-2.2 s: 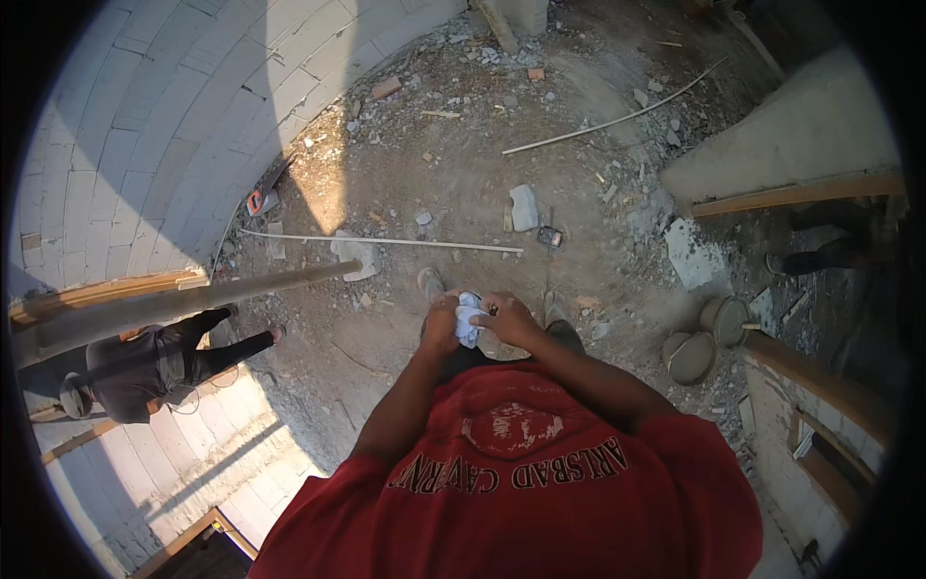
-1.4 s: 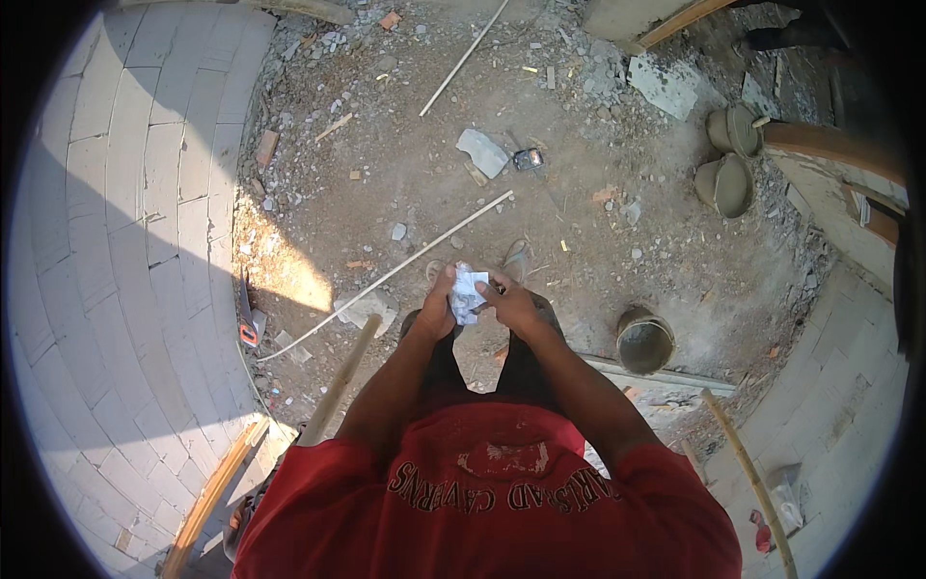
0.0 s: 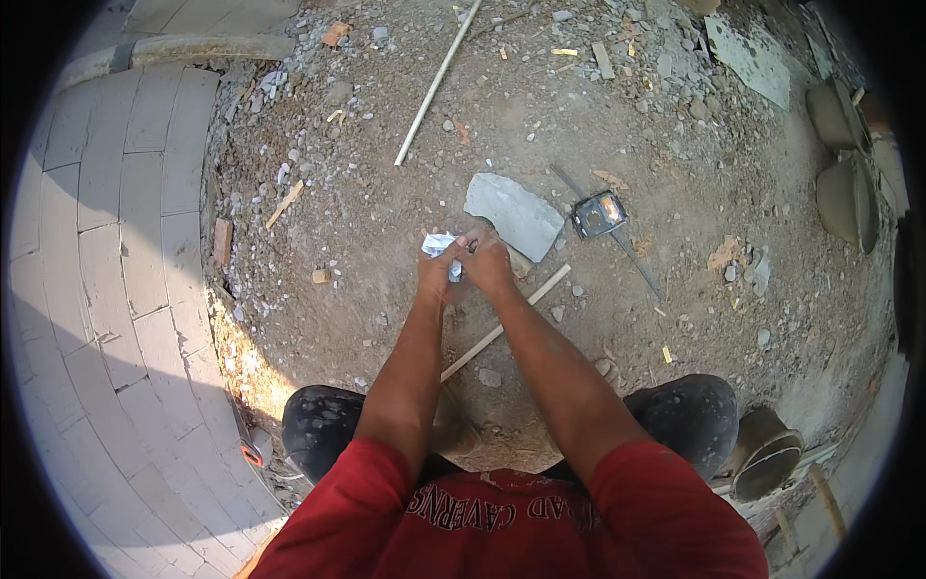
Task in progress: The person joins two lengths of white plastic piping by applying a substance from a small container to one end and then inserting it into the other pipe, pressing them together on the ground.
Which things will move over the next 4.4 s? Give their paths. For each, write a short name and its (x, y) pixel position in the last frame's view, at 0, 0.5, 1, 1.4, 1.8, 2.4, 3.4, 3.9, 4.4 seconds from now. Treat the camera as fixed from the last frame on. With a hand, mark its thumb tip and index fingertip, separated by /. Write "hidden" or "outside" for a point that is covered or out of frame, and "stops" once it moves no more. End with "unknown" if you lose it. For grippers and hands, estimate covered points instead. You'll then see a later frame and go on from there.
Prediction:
crumpled white paper: (443, 252) (453, 261) (458, 268) (451, 269) (453, 270) (454, 254) (465, 257) (482, 252) (482, 256)
green lighter: (472, 245) (483, 257) (501, 239) (478, 251) (480, 256) hidden (491, 265) (501, 276) (503, 276)
left hand: (461, 240)/(452, 239) (449, 245)/(456, 241) (463, 280)/(451, 258) (456, 262)/(453, 241) (467, 265)/(466, 250) (454, 247)/(456, 236) (466, 245)/(477, 246) (484, 245)/(491, 240) (484, 248)/(493, 249)
right hand: (458, 256)/(470, 239) (462, 258)/(467, 260) (479, 236)/(487, 237) (461, 242)/(469, 250) (463, 246)/(465, 259) (484, 240)/(478, 249) (495, 250)/(488, 267) (500, 261)/(498, 276) (505, 260)/(502, 276)

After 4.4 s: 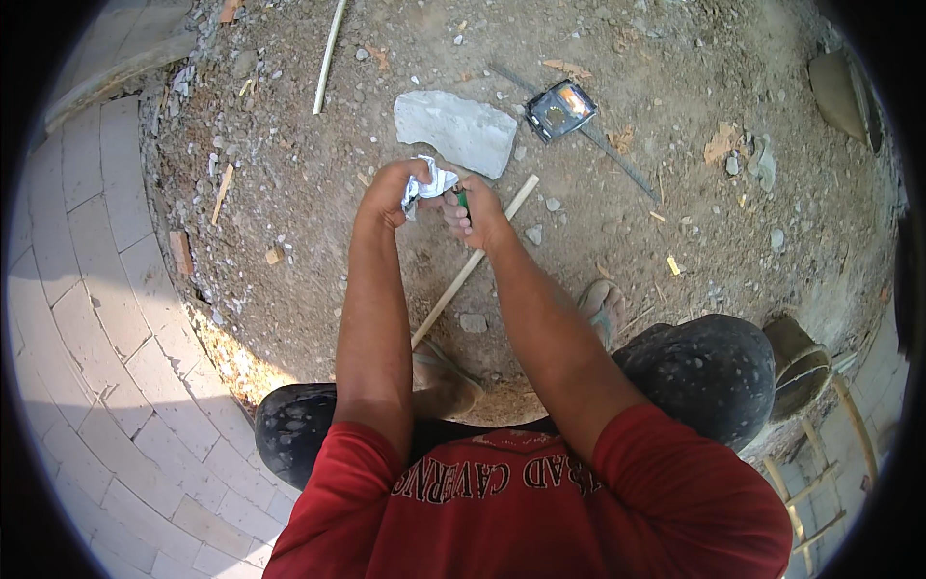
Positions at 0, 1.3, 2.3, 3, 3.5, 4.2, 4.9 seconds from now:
crumpled white paper: (428, 182) (420, 188) (391, 201) (407, 199) (407, 199) (415, 196) (430, 191)
green lighter: (462, 200) (456, 201) hidden (444, 211) (445, 211) (445, 218) (431, 220)
left hand: (427, 173)/(440, 171) (417, 178)/(429, 175) (389, 190)/(398, 187) (407, 189)/(415, 184) (408, 187)/(415, 185) (414, 185)/(420, 186) (430, 181)/(436, 184)
right hand: (460, 181)/(459, 200) (458, 178)/(450, 199) (431, 196)/(425, 195) (446, 193)/(439, 216) (452, 192)/(441, 216) (448, 199)/(431, 216) (448, 200)/(426, 207)

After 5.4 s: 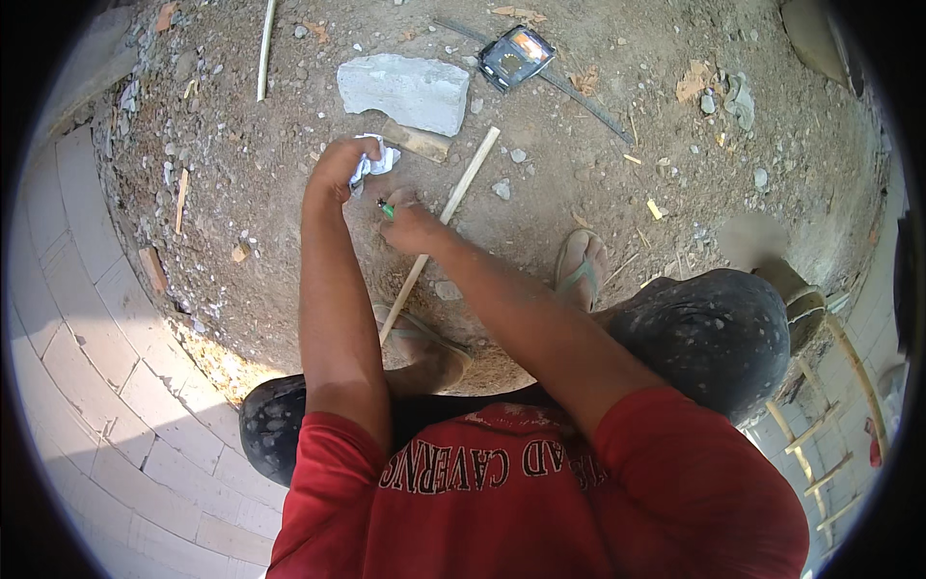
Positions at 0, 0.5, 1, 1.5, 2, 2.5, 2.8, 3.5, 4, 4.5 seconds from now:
crumpled white paper: (375, 159) (539, 139) (542, 161) (558, 165) (556, 163) (552, 170) (524, 156) (515, 151) (553, 196) (450, 341)
green lighter: (386, 208) (586, 157) (567, 204) (573, 210) (575, 211) (565, 216) hidden hidden hidden hidden
cement-stained bucket with white handle: (793, 304) (793, 304) (793, 304) (793, 304) (793, 304) (793, 304) (793, 304) (793, 304) (771, 252) (271, 34)
left hand: (373, 155)/(379, 152) (531, 160)/(530, 127) (533, 175)/(560, 157) (544, 180)/(573, 164) (545, 178)/(573, 162) (540, 184)/(568, 167) (517, 173)/(531, 146) (520, 161)/(525, 130) (556, 208)/(553, 181) (409, 372)/(488, 291)
right hand: (381, 203)/(391, 208) (562, 148)/(574, 169) (563, 183)/(561, 210) (567, 191)/(571, 216) (568, 191)/(570, 216) (559, 194)/(558, 222) (579, 250)/(552, 285) (745, 313)/(768, 320) (780, 241)/(791, 242) (453, 118)/(440, 104)

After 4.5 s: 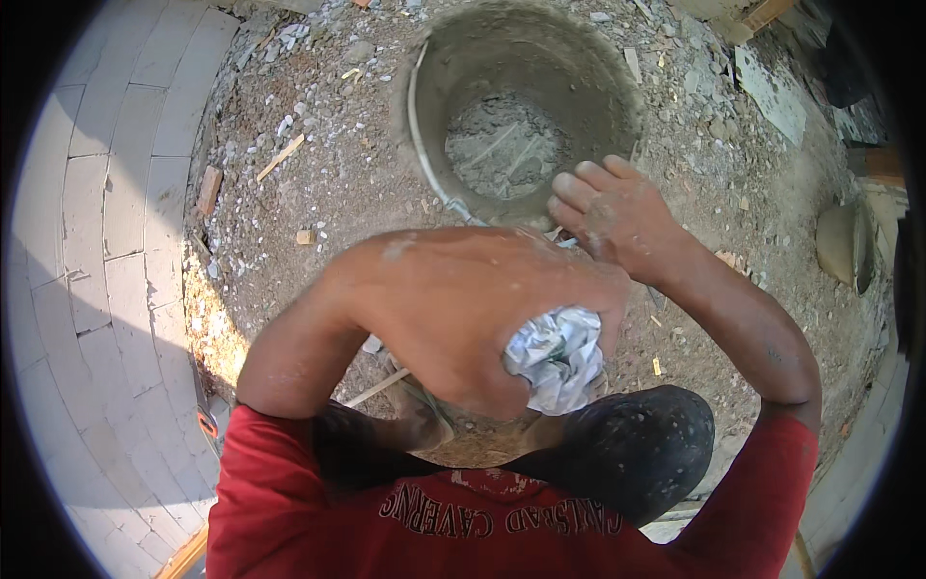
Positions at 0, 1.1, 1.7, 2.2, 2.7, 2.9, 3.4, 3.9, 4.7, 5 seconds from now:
crumpled white paper: (556, 358) (398, 238) (387, 233) (388, 232) (386, 232) (385, 232) (376, 234) (330, 220) (412, 200) (462, 200)
green lighter: hidden hidden (416, 243) (418, 250) (416, 249) (414, 249) (441, 233) (481, 211) (781, 314) (773, 340)
cement-stained bucket with white handle: (518, 119) (409, 271) (409, 271) (409, 271) (409, 271) (409, 271) (406, 267) (393, 271) (708, 267) (714, 285)
left hand: (510, 374)/(593, 333) (391, 247)/(401, 222) (383, 248)/(393, 220) (384, 247)/(394, 217) (385, 249)/(394, 220) (383, 248)/(392, 219) (375, 256)/(384, 221) (330, 243)/(340, 194) (406, 219)/(414, 175) (456, 221)/(466, 186)
right hand: (567, 236)/(564, 222) (420, 229)/(418, 254) (424, 229)/(414, 253) (423, 234)/(413, 255) (421, 234)/(412, 255) (420, 235)/(412, 256) (409, 194)/(424, 208) (456, 239)/(497, 211) (777, 303)/(776, 309) (762, 329)/(757, 339)

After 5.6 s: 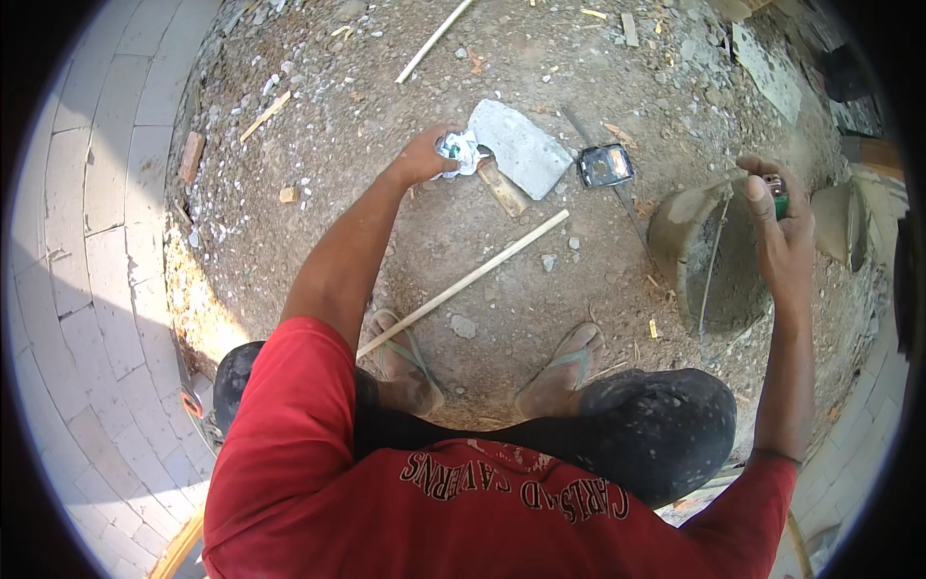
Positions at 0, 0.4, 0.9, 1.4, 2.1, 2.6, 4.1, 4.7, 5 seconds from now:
crumpled white paper: (459, 152) (459, 157) (459, 166) (447, 161) (469, 162) (460, 168) (479, 180) stops
green lighter: (777, 197) (536, 235) (530, 236) hidden hidden hidden hidden hidden (545, 279)
long white plastic pipe: (460, 285) (460, 285) (460, 285) (460, 285) (460, 285) (460, 285) (401, 252) stops
left hand: (458, 167)/(463, 131) (463, 166)/(464, 132) (462, 156)/(460, 139) (435, 179)/(413, 165) (462, 180)/(452, 159) (461, 193)/(446, 178) (430, 217)/(429, 225) stops
right hand: (747, 179)/(741, 167) (547, 237)/(555, 232) (536, 247)/(550, 238) (527, 246)/(525, 242) (530, 245)/(536, 246) (528, 243)/(532, 241) (525, 286)/(524, 277) (527, 263)/(531, 264) (529, 261)/(532, 260)

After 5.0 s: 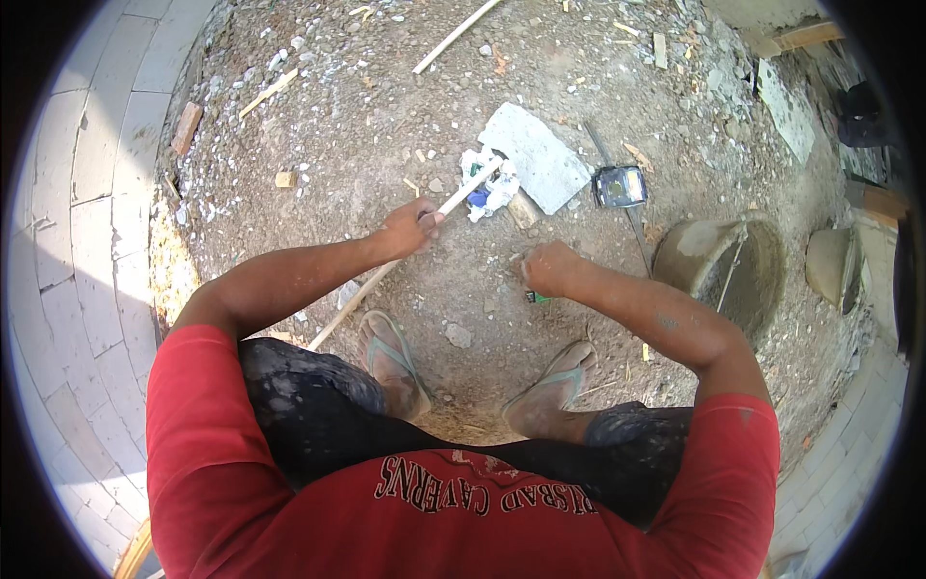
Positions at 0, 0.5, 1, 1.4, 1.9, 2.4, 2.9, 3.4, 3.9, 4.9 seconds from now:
long white plastic pipe: (404, 252) (407, 247) (406, 251) (402, 256) (392, 267) (385, 268) (377, 267) (366, 260) (367, 243) (366, 244)
small black printed packet: (619, 185) (619, 185) (619, 185) (621, 181) (688, 124) (671, 133) (673, 134) (682, 135) stops
thin hacksaw blade: (628, 208) (628, 208) (628, 209) (624, 204) (654, 161) (683, 117) (684, 119) (697, 146) stops
left hand: (441, 217)/(436, 221) (441, 231)/(430, 223) (438, 214)/(422, 206) (413, 235)/(400, 227) (387, 288)/(372, 250) (384, 289)/(374, 276) (367, 282)/(365, 275) (359, 269)/(358, 264) (350, 257)/(350, 250) (354, 257)/(353, 250)
right hand: (531, 274)/(534, 272) (552, 270)/(555, 271) (639, 220)/(640, 220) (624, 214)/(629, 216) (689, 139)/(690, 143) (687, 134)/(685, 128) (687, 131)/(686, 120) (511, 232)/(539, 227) (521, 183)/(530, 178) (542, 215)/(552, 212)

